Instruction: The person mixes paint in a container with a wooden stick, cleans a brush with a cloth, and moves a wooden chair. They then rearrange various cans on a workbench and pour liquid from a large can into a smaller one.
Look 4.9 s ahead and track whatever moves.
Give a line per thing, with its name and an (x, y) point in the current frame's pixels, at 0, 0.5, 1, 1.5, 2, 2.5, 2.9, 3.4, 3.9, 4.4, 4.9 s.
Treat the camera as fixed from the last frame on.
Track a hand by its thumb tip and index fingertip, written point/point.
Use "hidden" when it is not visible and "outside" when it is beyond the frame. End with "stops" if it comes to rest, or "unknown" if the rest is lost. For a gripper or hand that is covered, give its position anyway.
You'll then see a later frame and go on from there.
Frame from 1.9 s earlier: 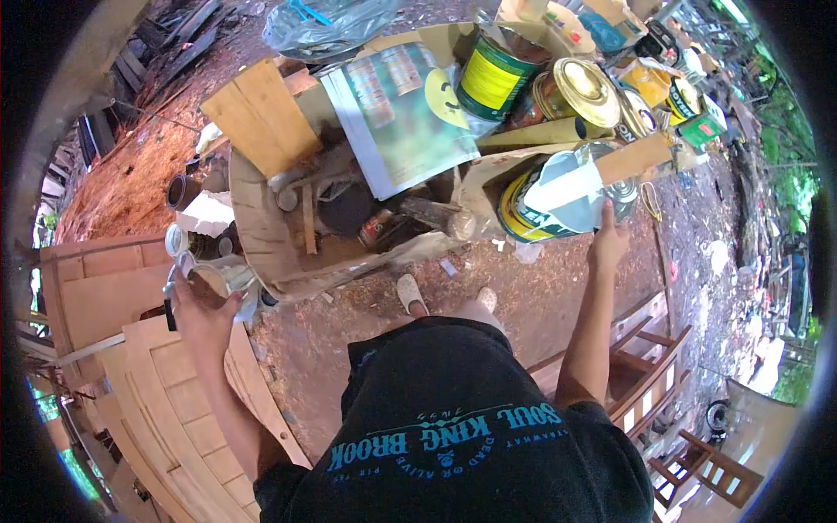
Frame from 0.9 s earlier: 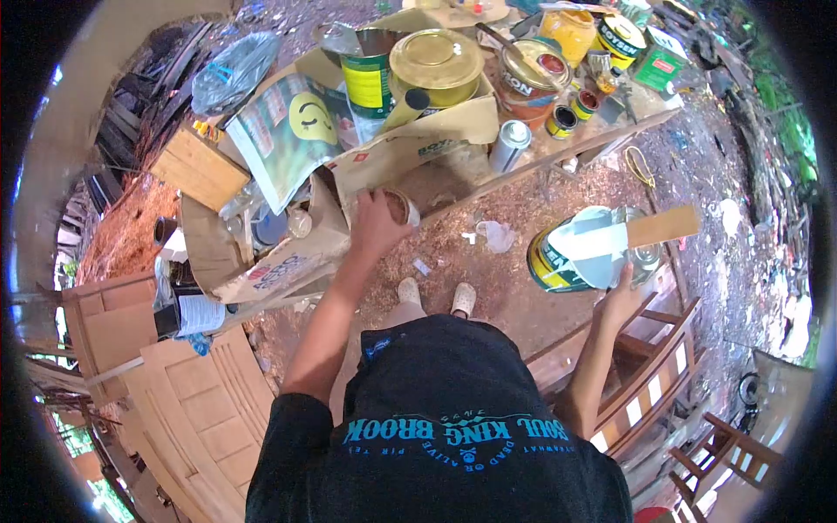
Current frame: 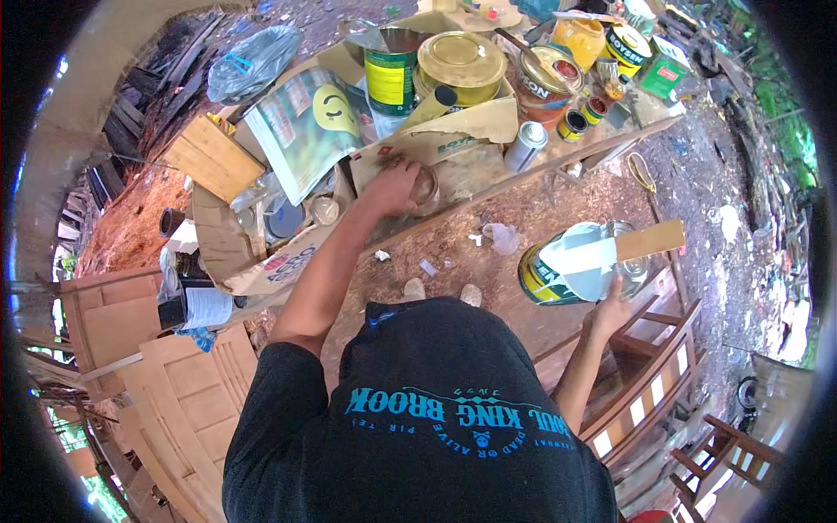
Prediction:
large green and yellow paint can: (569, 265) (563, 270) (560, 274) (550, 273) (550, 277) (544, 272) (505, 209) (486, 162) (484, 151) (487, 150) (465, 148)
wooden stirring stick: (615, 248) (607, 251) (599, 254) (591, 253) (589, 257) (585, 252) (535, 181) (512, 129) (502, 111) stops
left hand: (413, 201)/(415, 167) (430, 209)/(414, 179) (434, 208)/(427, 205) (433, 210)/(432, 209) (437, 213)/(435, 212) (433, 208)/(432, 207) (415, 196)/(415, 189) (413, 184)/(387, 165) (384, 153)/(375, 170) (389, 175)/(381, 174) (423, 214)/(388, 184)
right hand: (618, 278)/(609, 283) (607, 278)/(605, 283) (604, 281)/(602, 285) (598, 281)/(595, 281) (596, 285)/(593, 285) (590, 279)/(588, 278) (556, 210)/(555, 204) (535, 155)/(531, 153) (533, 133)/(533, 132) (530, 133)/(537, 130) (439, 203)/(437, 197)

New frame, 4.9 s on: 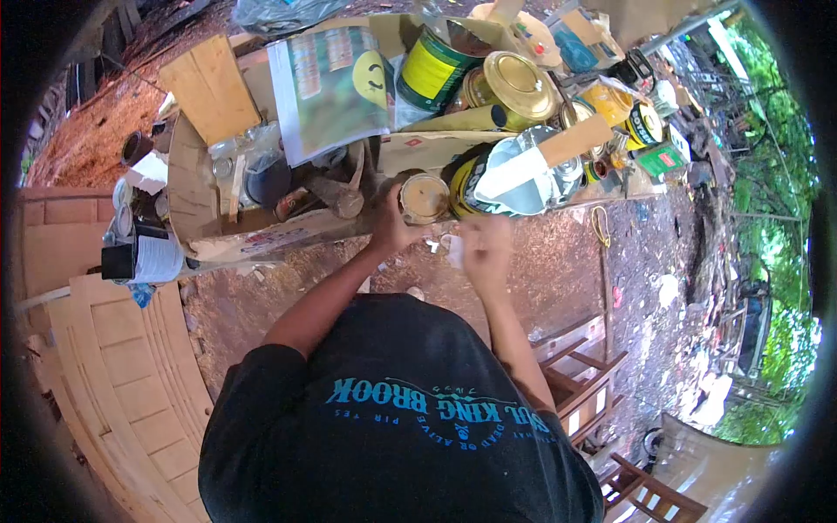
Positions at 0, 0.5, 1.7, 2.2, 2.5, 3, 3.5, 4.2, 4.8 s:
wooden stirring stick: (543, 157) (543, 157) (543, 157) (543, 157) (543, 157) (543, 157) (541, 155) (546, 156) (552, 206)
small round can lid: (424, 196) (418, 192) (416, 190) (416, 190) (424, 194) (510, 86) (517, 81) stops
right hand: (470, 229)/(471, 224) (419, 216)/(421, 209) (417, 219)/(420, 215) (418, 213)/(419, 209) (431, 199)/(421, 181) (540, 97)/(533, 107) (563, 118)/(565, 132) (567, 148)/(599, 151) (565, 198)/(570, 196)

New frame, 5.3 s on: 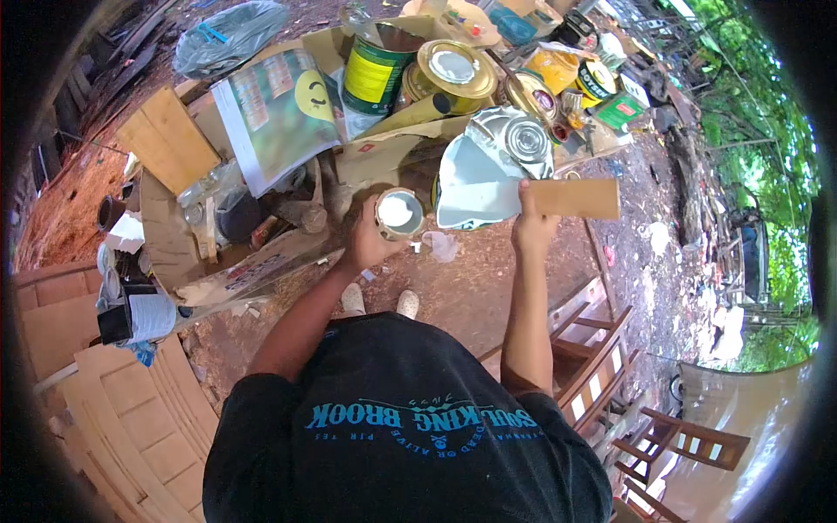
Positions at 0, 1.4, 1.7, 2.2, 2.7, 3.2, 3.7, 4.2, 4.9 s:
large green and yellow paint can: (484, 173) (603, 205) (620, 191) (588, 158) (506, 180) (468, 195) (456, 181) (463, 185) (464, 211)
wooden stirring stick: (530, 199) (599, 312) (602, 322) (570, 296) (547, 238) (532, 209) (503, 189) (503, 204) (544, 259)
small tin can: (398, 214) (505, 227) (511, 220) (494, 206) (421, 212) (373, 199) (363, 198) stops
left hand: (408, 241)/(383, 194) (492, 259)/(478, 202) (499, 251)/(491, 197) (489, 243)/(478, 180) (430, 245)/(394, 191) (389, 221)/(350, 187) (382, 220)/(343, 192) (453, 166)/(440, 140) (444, 186)/(434, 180)
right hand: (525, 182)/(536, 181) (595, 238)/(607, 216) (602, 238)/(606, 223) (568, 216)/(571, 206) (529, 206)/(538, 200) (520, 194)/(522, 195) (501, 179)/(496, 183) (503, 196)/(501, 197) (570, 260)/(554, 261)

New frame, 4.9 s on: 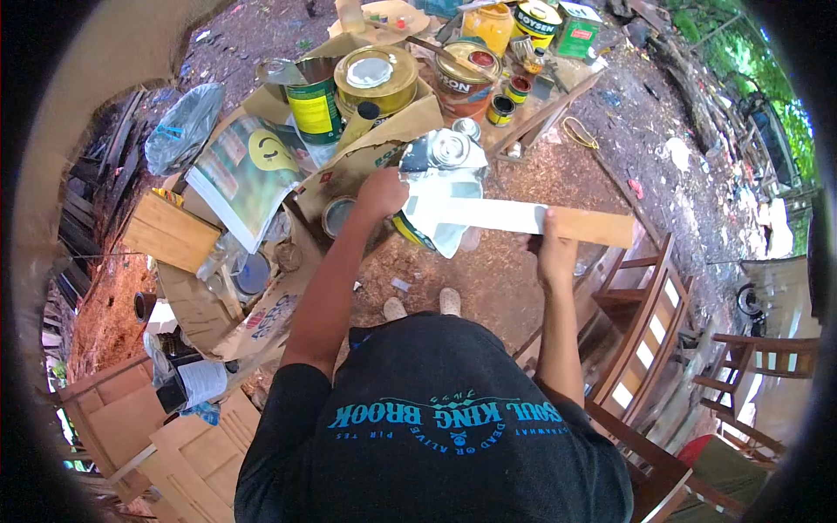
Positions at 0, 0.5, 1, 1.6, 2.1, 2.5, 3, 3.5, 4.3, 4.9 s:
large green and yellow paint can: (438, 199) (439, 198) (426, 200) (398, 198) (437, 190) (447, 249) (447, 240) (425, 213) (430, 173) (384, 157)
wooden stirring stick: (526, 218) (583, 231) (593, 192) outside outside (401, 1) (399, 12) stops
left hand: (404, 183)/(396, 182) (399, 189)/(394, 195) (391, 214)/(385, 220) (375, 229)/(374, 228) (437, 218)/(420, 223) (461, 279)/(439, 290) (458, 270)/(440, 277) (407, 244)/(394, 260) (375, 131)/(370, 132) (262, 169)/(265, 166)
right hand: (549, 210)/(535, 217) (629, 243)/(620, 243) (637, 205)/(631, 204) outside outside outside outside (473, 31)/(465, 28) (501, 137)/(492, 142) (465, 129)/(468, 128)

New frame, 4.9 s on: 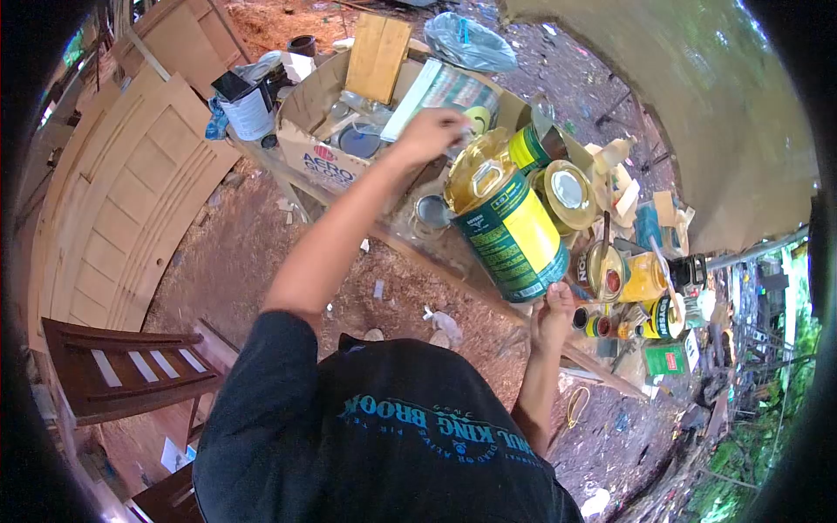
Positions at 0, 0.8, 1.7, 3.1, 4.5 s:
large green and yellow paint can: (507, 225) (486, 223) (497, 230) (456, 223) (468, 217)
small tin can: (430, 216) (425, 232) (437, 250) hidden hidden
left hand: (469, 125)/(470, 127) (443, 235)/(422, 198) (440, 259)/(422, 230) (394, 229)/(396, 230) (318, 355)/(316, 360)
right hand: (552, 286)/(554, 288) (538, 259)/(536, 265) (554, 235)/(553, 244) (506, 211)/(522, 227) (455, 389)/(455, 396)

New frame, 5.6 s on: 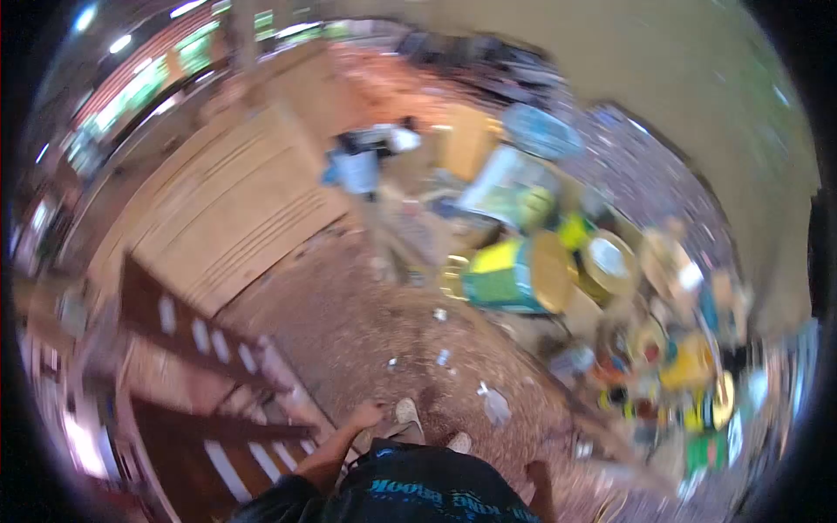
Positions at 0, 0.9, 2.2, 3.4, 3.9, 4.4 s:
left hand: (389, 411)/(389, 406) (310, 439)/(314, 432) (276, 367)/(279, 373) (268, 375)/(273, 374) (328, 410)/(332, 418) (320, 403)/(323, 410)
right hand: (527, 471)/(528, 471) (415, 370)/(417, 371) (379, 304)/(381, 298) (297, 306)/(300, 306) (324, 301)/(325, 301) (325, 303)/(328, 302)

